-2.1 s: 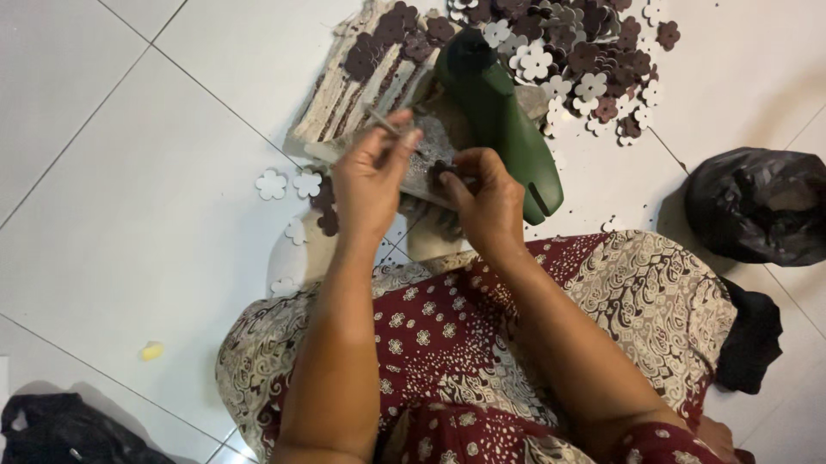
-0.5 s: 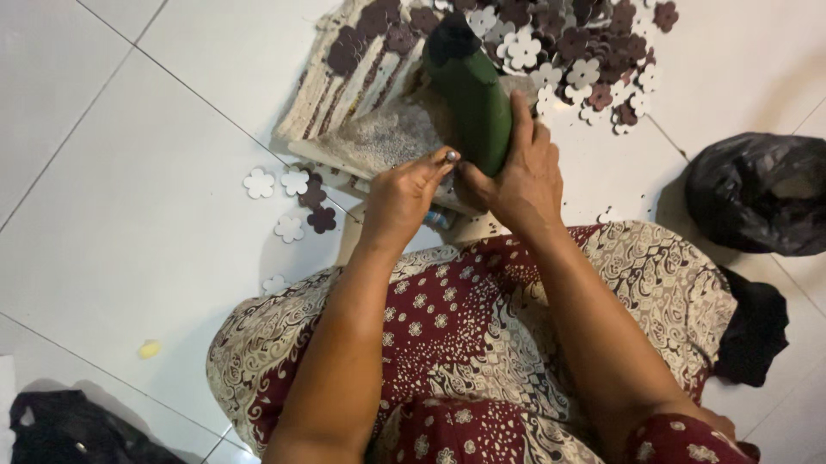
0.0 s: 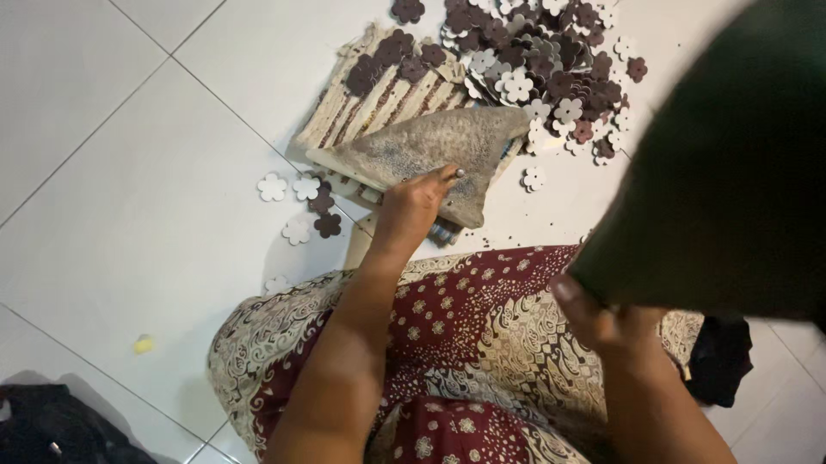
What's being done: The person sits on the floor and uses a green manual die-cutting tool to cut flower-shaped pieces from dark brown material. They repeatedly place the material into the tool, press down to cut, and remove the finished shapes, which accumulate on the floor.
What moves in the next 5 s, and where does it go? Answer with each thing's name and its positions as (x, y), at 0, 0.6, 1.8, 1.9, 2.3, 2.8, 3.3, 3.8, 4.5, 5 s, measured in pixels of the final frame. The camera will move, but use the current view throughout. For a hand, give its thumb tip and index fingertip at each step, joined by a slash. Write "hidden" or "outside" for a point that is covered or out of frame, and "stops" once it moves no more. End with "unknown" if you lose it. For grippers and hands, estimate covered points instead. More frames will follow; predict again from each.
green plastic shoe last: (716, 180) (480, 176) (740, 158) (690, 183) (563, 161) (509, 136) (497, 142) stops
metal hole punch: (458, 174) hidden (457, 176) (456, 176) (456, 177) (452, 172) (450, 166) (405, 138) (243, 119) (322, 120)
brown flower cutout: (328, 224) (328, 224) (328, 224) (328, 224) (328, 224) (328, 224) (328, 224) (328, 224) (328, 224) (355, 232)
left hand: (450, 186)/(454, 175) (447, 184)/(456, 168) (454, 183)/(457, 168) (454, 185)/(456, 170) (456, 184)/(457, 169) (447, 182)/(451, 167) (459, 173)/(460, 160) (419, 141)/(421, 130) (244, 115)/(233, 90) (327, 121)/(329, 103)
right hand: (544, 273)/(622, 201) (479, 253)/(528, 176) (559, 278)/(655, 189) (519, 256)/(582, 178) (519, 268)/(583, 186) (489, 206)/(540, 151) (465, 195)/(482, 167) (468, 195)/(477, 175) (356, 228)/(356, 215) (367, 234)/(366, 221)

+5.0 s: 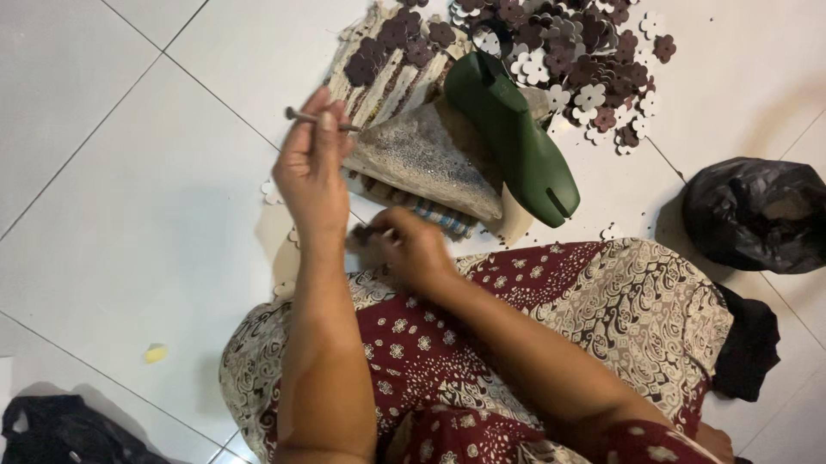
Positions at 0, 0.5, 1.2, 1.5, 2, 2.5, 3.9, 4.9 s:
green plastic shoe last: (512, 135) (503, 123) (497, 117) (496, 115) (518, 134) (499, 179) (491, 188) (497, 122)
metal hole punch: (321, 120) (439, 152) (446, 157) (454, 164) (461, 173) hidden hidden (455, 164)
brown flower cutout: (363, 236) (460, 183) stops
left hand: (327, 120)/(328, 100) (451, 160)/(454, 140) (458, 164)/(460, 147) (462, 173)/(467, 163) (457, 186)/(468, 172) (451, 184)/(462, 168) (457, 187)/(465, 177) (457, 174)/(461, 162)
right hand: (375, 239)/(374, 224) (511, 171)/(527, 150) (518, 162)/(549, 129) (518, 161)/(550, 126) (519, 235)/(577, 152) (508, 270)/(555, 191) (501, 272)/(549, 190) (498, 180)/(550, 116)

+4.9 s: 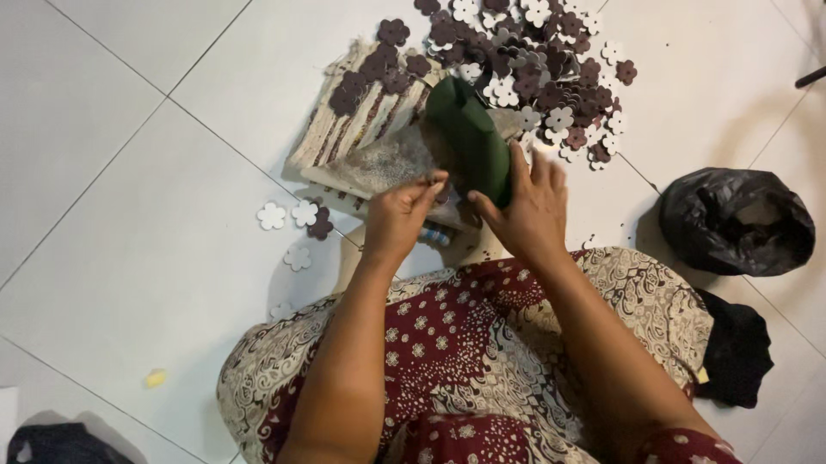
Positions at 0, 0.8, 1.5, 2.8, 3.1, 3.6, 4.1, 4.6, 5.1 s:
green plastic shoe last: (471, 139) (477, 146) (477, 146) (480, 149) (479, 148) (478, 144) (497, 148) (492, 191) (677, 160)
metal hole punch: (435, 179) (352, 150) (200, 165) (423, 174) (421, 176) (437, 181) (447, 180) (450, 179) (454, 178)
left hand: (438, 189)/(441, 178) (366, 153)/(366, 140) (196, 162)/(192, 139) (433, 182)/(434, 168) (430, 181)/(434, 170) (445, 187)/(448, 179) (436, 198)/(437, 190) (442, 195)/(450, 182) (444, 190)/(444, 182)
right hand: (475, 192)/(517, 131) (461, 205)/(470, 180) (337, 220)/(329, 205) (494, 191)/(527, 160) (494, 192)/(527, 162) (491, 189)/(526, 154) (496, 238)/(547, 159) (502, 274)/(542, 195) (546, 290)/(639, 196)

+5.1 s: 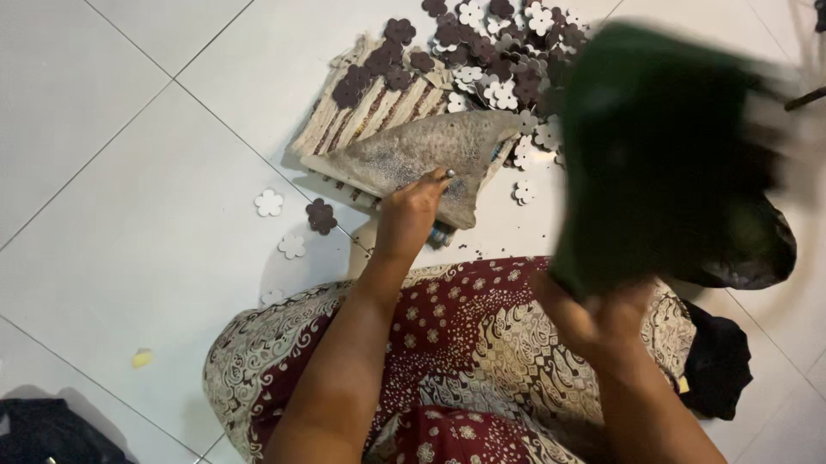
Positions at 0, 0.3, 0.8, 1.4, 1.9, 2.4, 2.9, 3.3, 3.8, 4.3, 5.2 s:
green plastic shoe last: (658, 161) (481, 197) (508, 175) (465, 190) (471, 121) (483, 130) stops
metal hole punch: (449, 175) (450, 175) (451, 176) (437, 172) (426, 169) (439, 169) (375, 139) (262, 124) (296, 125) (294, 125) (414, 158)
white-backed brown flower cutout: hidden hidden hidden hidden (437, 185) (455, 176) (456, 176) hidden hidden hidden hidden
brown flower cutout: (320, 213) (320, 213) (320, 213) (320, 213) (320, 213) (320, 213) (320, 213) (320, 213) (326, 212) (332, 210) (443, 184)
left hand: (439, 186)/(440, 178) (441, 187)/(442, 180) (443, 184)/(445, 170) (440, 184)/(442, 176) (433, 177)/(434, 167) (442, 175)/(444, 165) (386, 138)/(389, 122) (272, 121)/(238, 97) (299, 123)/(292, 101) (295, 121)/(290, 101) (422, 162)/(420, 140)
right hand: (529, 283)/(622, 195) (490, 276)/(528, 197) (494, 257)/(529, 190) (482, 270)/(511, 206) (468, 184)/(514, 118) (457, 182)/(466, 162) (470, 183)/(478, 158) (411, 176)/(421, 152) (330, 251)/(319, 225) (330, 230)/(336, 197) (449, 190)/(458, 173)

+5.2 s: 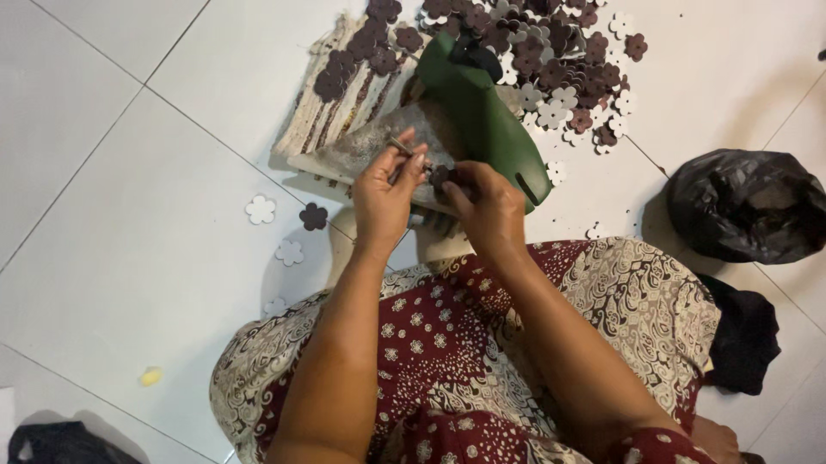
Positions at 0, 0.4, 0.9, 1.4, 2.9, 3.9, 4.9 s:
green plastic shoe last: (485, 119) (479, 111) (477, 109) (481, 117) (505, 160) (485, 178) (494, 119)
metal hole punch: (409, 152) (420, 158) (436, 163) (455, 167) hidden hidden (449, 169)
brown flower cutout: (443, 178) (445, 181) (445, 181) hidden hidden hidden (461, 180)
left hand: (419, 156)/(414, 131) (428, 163)/(427, 146) (443, 172)/(444, 156) (446, 180)/(453, 162) (446, 181)/(449, 169) (446, 189)/(453, 171) (452, 170)/(452, 163)
right hand: (449, 184)/(458, 165) (496, 161)/(528, 127) (496, 163)/(528, 130) (486, 204)/(526, 119) (512, 274)/(561, 178) (513, 278)/(547, 194) (469, 185)/(478, 159)

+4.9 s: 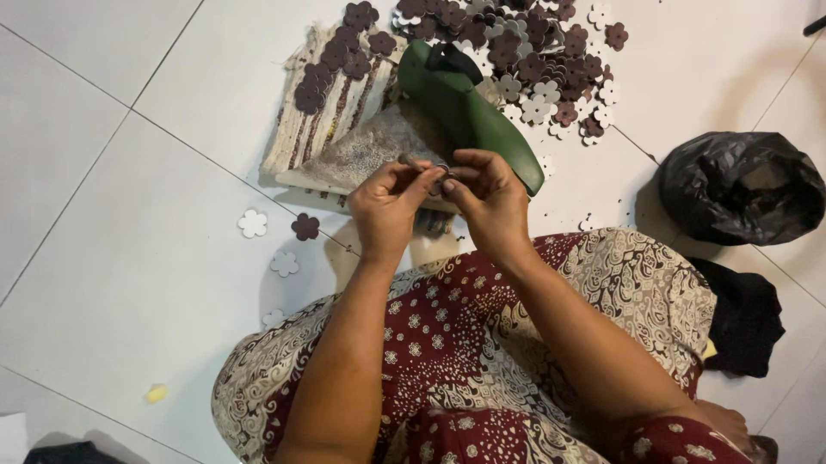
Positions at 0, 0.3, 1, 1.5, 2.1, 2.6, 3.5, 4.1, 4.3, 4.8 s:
green plastic shoe last: (470, 116) (470, 116) (470, 116) (470, 116) (464, 114) (463, 113) (461, 113) (651, 100) (472, 165) (563, 122)
metal hole punch: (427, 169) (394, 152) (219, 151) (286, 143) (405, 157) (410, 161) (435, 165) (445, 167) stops
left hand: (430, 170)/(429, 163) (402, 155)/(405, 136) (201, 146)/(202, 123) (289, 141)/(274, 112) (415, 162)/(415, 152) (417, 163)/(418, 155) (438, 174)/(441, 158) (440, 180)/(445, 168) (436, 182)/(444, 163) (439, 181)/(441, 172)
right hand: (449, 183)/(457, 156) (451, 183)/(459, 156) (354, 219)/(346, 206) (336, 236)/(320, 220) (494, 153)/(509, 124) (502, 150)/(516, 126) (485, 154)/(511, 114) (531, 237)/(568, 175) (507, 258)/(532, 182) (528, 267)/(572, 185)

